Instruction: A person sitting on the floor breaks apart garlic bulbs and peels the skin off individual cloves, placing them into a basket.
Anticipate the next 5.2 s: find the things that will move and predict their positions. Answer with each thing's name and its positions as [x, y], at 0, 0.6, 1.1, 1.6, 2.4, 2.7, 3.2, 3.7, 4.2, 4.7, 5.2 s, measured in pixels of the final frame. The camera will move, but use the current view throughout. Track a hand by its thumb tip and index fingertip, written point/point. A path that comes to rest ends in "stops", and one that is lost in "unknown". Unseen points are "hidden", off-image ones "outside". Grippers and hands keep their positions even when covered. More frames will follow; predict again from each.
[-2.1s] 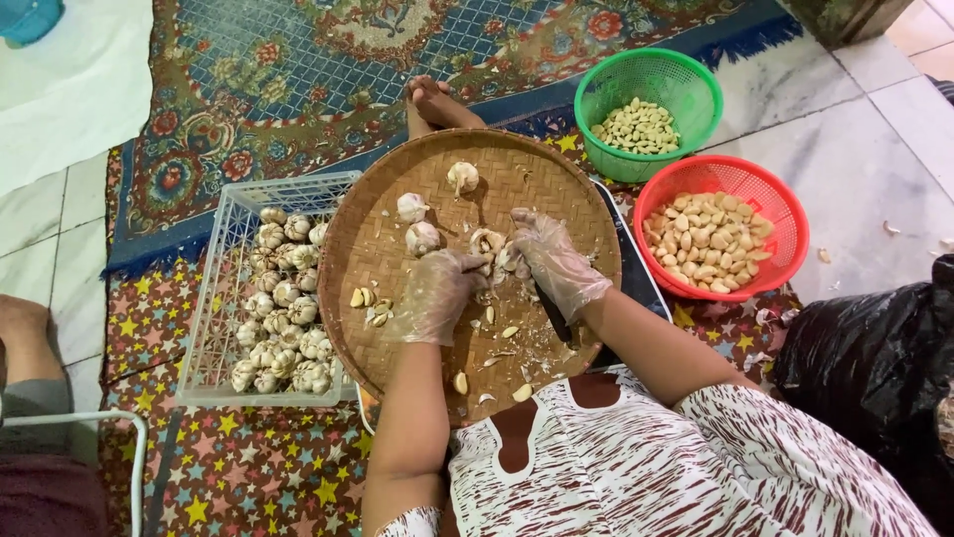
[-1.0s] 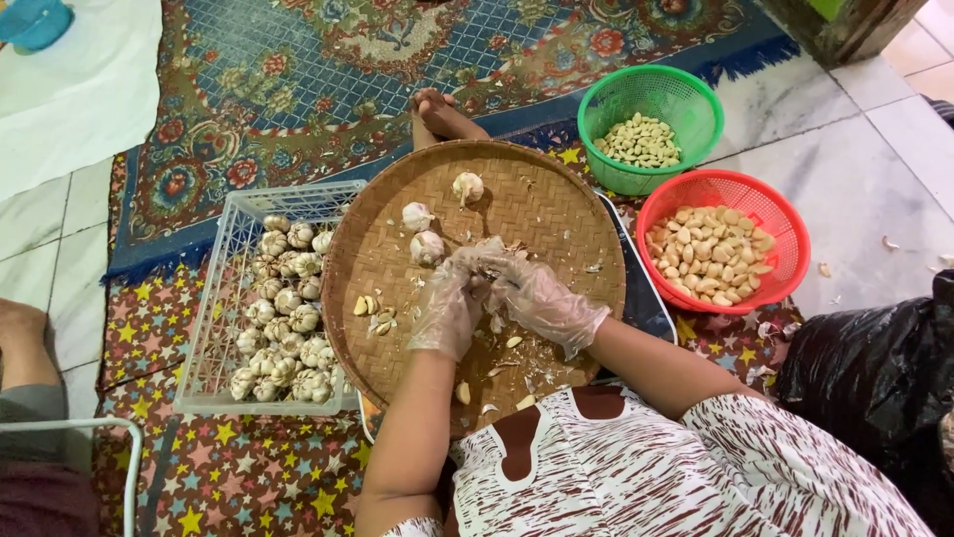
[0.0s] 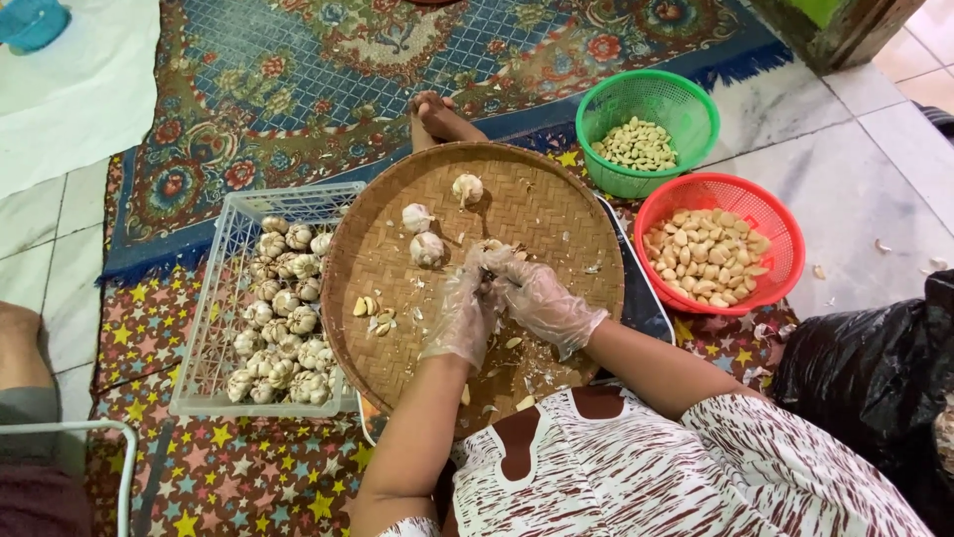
black-handled knife: hidden [524, 301] [545, 328] [547, 329] [527, 308] [530, 308] [543, 328] [544, 327] [539, 319] [525, 312] hidden
garlic clove: [487, 273] [488, 274] [492, 270] [494, 272] [489, 279] [491, 274] [488, 262] [482, 266] [459, 261] stops
left hand: [472, 274]/[480, 266] [478, 281]/[479, 290] [496, 263]/[499, 281] [488, 269]/[484, 275] [486, 276]/[476, 283] [480, 277]/[487, 278] [488, 257]/[481, 252] [477, 269]/[473, 260] [447, 258]/[454, 250] [440, 256]/[448, 243] [450, 260]/[445, 254]
right hand: [501, 287]/[488, 283] [495, 273]/[487, 265] [499, 272]/[499, 265] [503, 270]/[497, 269] [500, 285]/[488, 276] [499, 281]/[488, 276] [508, 263]/[505, 262] [503, 268]/[503, 268] [509, 270]/[504, 264] [501, 294]/[483, 264] [505, 272]/[496, 263]

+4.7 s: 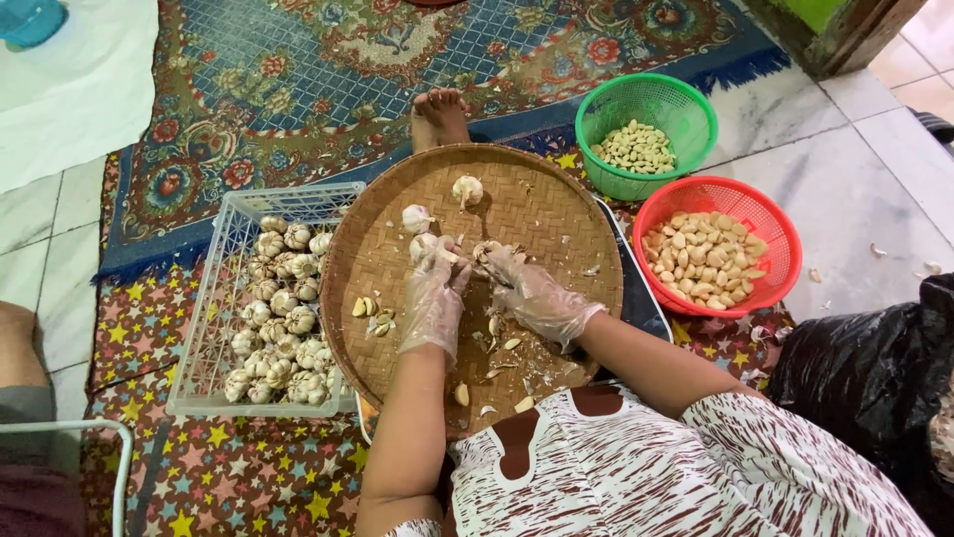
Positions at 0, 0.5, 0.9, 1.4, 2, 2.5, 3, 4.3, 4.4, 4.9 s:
garlic clove: [452, 257] [452, 260] [480, 266] [484, 267] [483, 265] [483, 264] [485, 264] [480, 267] [480, 266] [473, 263]
left hand: [439, 254]/[447, 242] [449, 258]/[444, 252] [469, 264]/[463, 260] [481, 256]/[479, 257] [475, 256]/[471, 254] [485, 255]/[479, 253] [476, 257]/[472, 254] [469, 265]/[465, 256] [469, 265]/[467, 259] [475, 260]/[464, 244]
right hand: [500, 292]/[482, 263] [504, 271]/[495, 262] [502, 274]/[490, 254] [491, 283]/[480, 266] [490, 280]/[481, 268] [499, 279]/[485, 270] [492, 282]/[480, 271] [502, 261]/[492, 253] [502, 259]/[489, 250] [508, 253]/[498, 242]

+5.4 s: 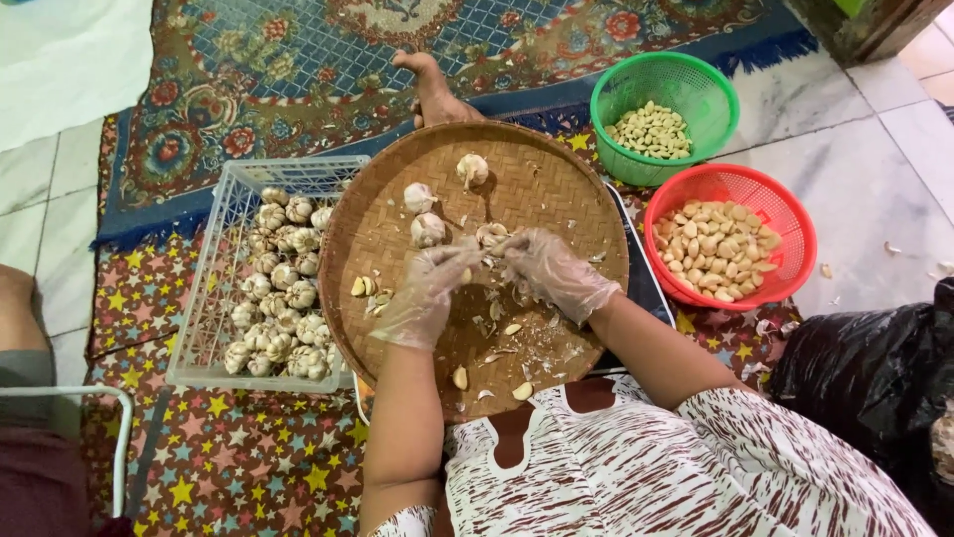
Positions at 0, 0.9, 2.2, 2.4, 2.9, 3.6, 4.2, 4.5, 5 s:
black-handled knife: [534, 289] [553, 289] hidden hidden hidden [533, 288] hidden hidden hidden
garlic clove: [465, 274] [420, 340] hidden hidden hidden hidden hidden hidden hidden
garlic clove: hidden [496, 242] [478, 240] [478, 240] [481, 243] [485, 250] [473, 245] stops
left hand: [471, 261]/[473, 248] [514, 263]/[508, 246] [475, 231]/[475, 227] [476, 235]/[476, 223] [481, 253]/[474, 246] [479, 250]/[484, 246] [473, 248]/[471, 238] stops
right hand: [511, 253]/[502, 249] [515, 235]/[516, 215] [497, 265]/[483, 245] [498, 271]/[483, 245] [496, 268]/[487, 257] [507, 251]/[499, 245] [504, 258]/[494, 245] [502, 267]/[488, 245] [510, 274]/[492, 263]

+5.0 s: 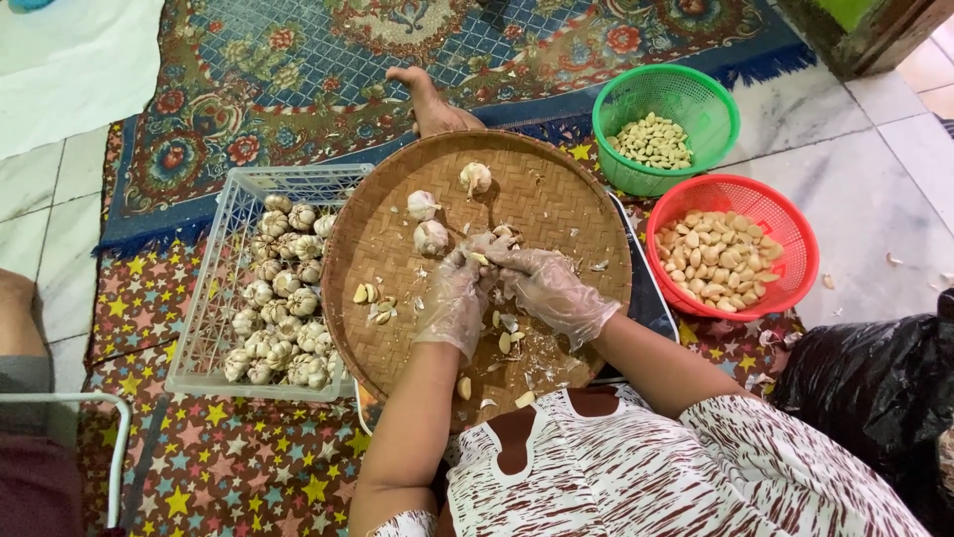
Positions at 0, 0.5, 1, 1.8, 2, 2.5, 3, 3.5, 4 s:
garlic clove: [479, 258] [483, 251] [485, 250] [484, 258] [488, 258] [490, 242] [478, 246] stops
left hand: [478, 262]/[474, 254] [494, 253]/[488, 242] [492, 256]/[488, 240] [492, 258]/[489, 255] [491, 262]/[488, 258] [484, 243]/[487, 244] [485, 246]/[482, 228] [473, 236]/[475, 225] [488, 246]/[489, 225]
right hand: [512, 284]/[494, 273] [502, 264]/[493, 249] [520, 253]/[510, 231] [512, 274]/[493, 255] [512, 263]/[494, 248] [513, 251]/[504, 237] [508, 259]/[498, 238] [499, 257]/[490, 242] [523, 239]/[518, 216]

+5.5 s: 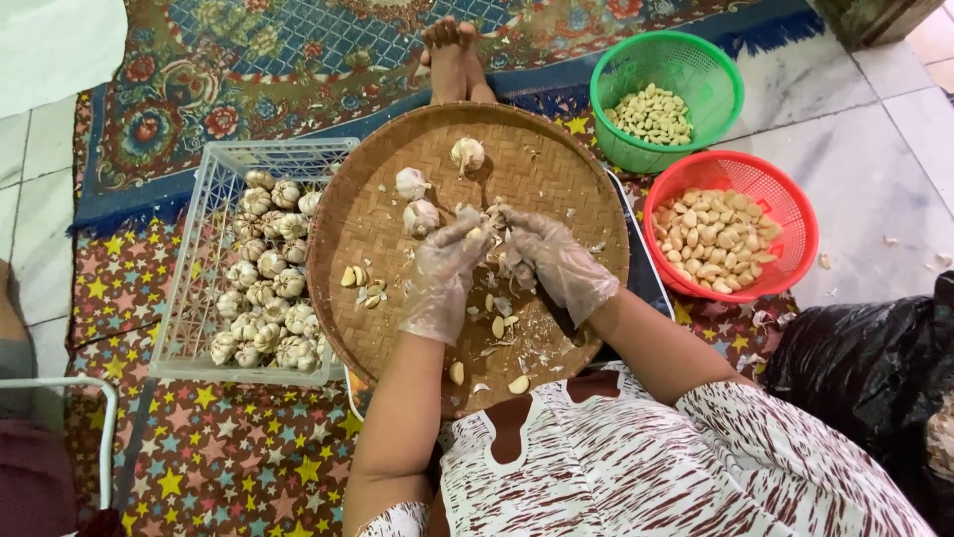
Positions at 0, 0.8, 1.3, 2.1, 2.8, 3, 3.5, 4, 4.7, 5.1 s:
garlic clove: [475, 234] [478, 298] hidden hidden hidden hidden hidden hidden hidden hidden
garlic clove: hidden hidden hidden [469, 224] [473, 234] [469, 232] [473, 232] [478, 235] [476, 242] [470, 233]
left hand: [482, 241]/[474, 217] [504, 265]/[505, 278] [476, 207]/[473, 205] [466, 217]/[467, 205] [485, 233]/[482, 220] [472, 236]/[476, 216] [472, 222]/[473, 228] [481, 232]/[478, 233] [474, 235]/[479, 224] [467, 238]/[464, 226]
right hand: [517, 237]/[505, 213] [520, 222]/[513, 214] [522, 242]/[521, 211] [509, 246]/[500, 222] [496, 243]/[472, 216] [505, 244]/[484, 217] [494, 250]/[477, 229] [492, 247]/[479, 236] [520, 224]/[516, 210] [489, 254]/[482, 232]

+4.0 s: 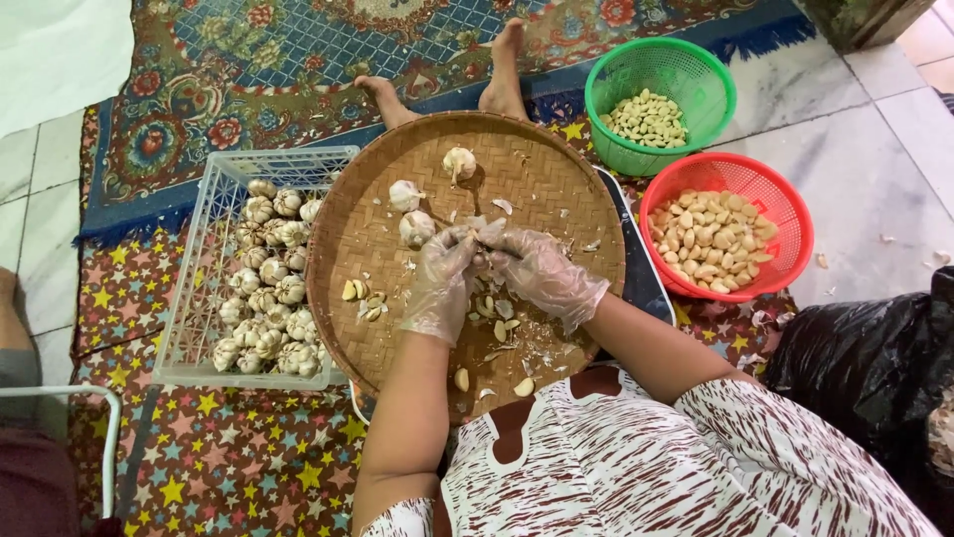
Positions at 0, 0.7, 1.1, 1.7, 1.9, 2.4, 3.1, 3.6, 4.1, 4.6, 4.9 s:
black-handled knife: hidden [548, 286] [528, 294] [533, 307] [533, 307] [538, 304] [538, 291] [541, 283] [537, 294] stops
left hand: [477, 234]/[475, 236] [471, 237]/[476, 227] [465, 241]/[461, 229] [484, 244]/[474, 232] [489, 240]/[477, 233] [463, 233]/[468, 217] [497, 248]/[494, 221] [464, 236]/[467, 217] [494, 233]/[482, 219] [471, 240]/[471, 233] [492, 241]/[478, 217]
right hand: [489, 249]/[476, 239] [517, 227]/[513, 213] [486, 256]/[479, 235] [493, 234]/[485, 220] [493, 236]/[485, 226] [498, 236]/[496, 237] [513, 223]/[508, 216] [520, 215]/[519, 199] [500, 253]/[488, 224] [503, 242]/[495, 227] [504, 242]/[495, 228]

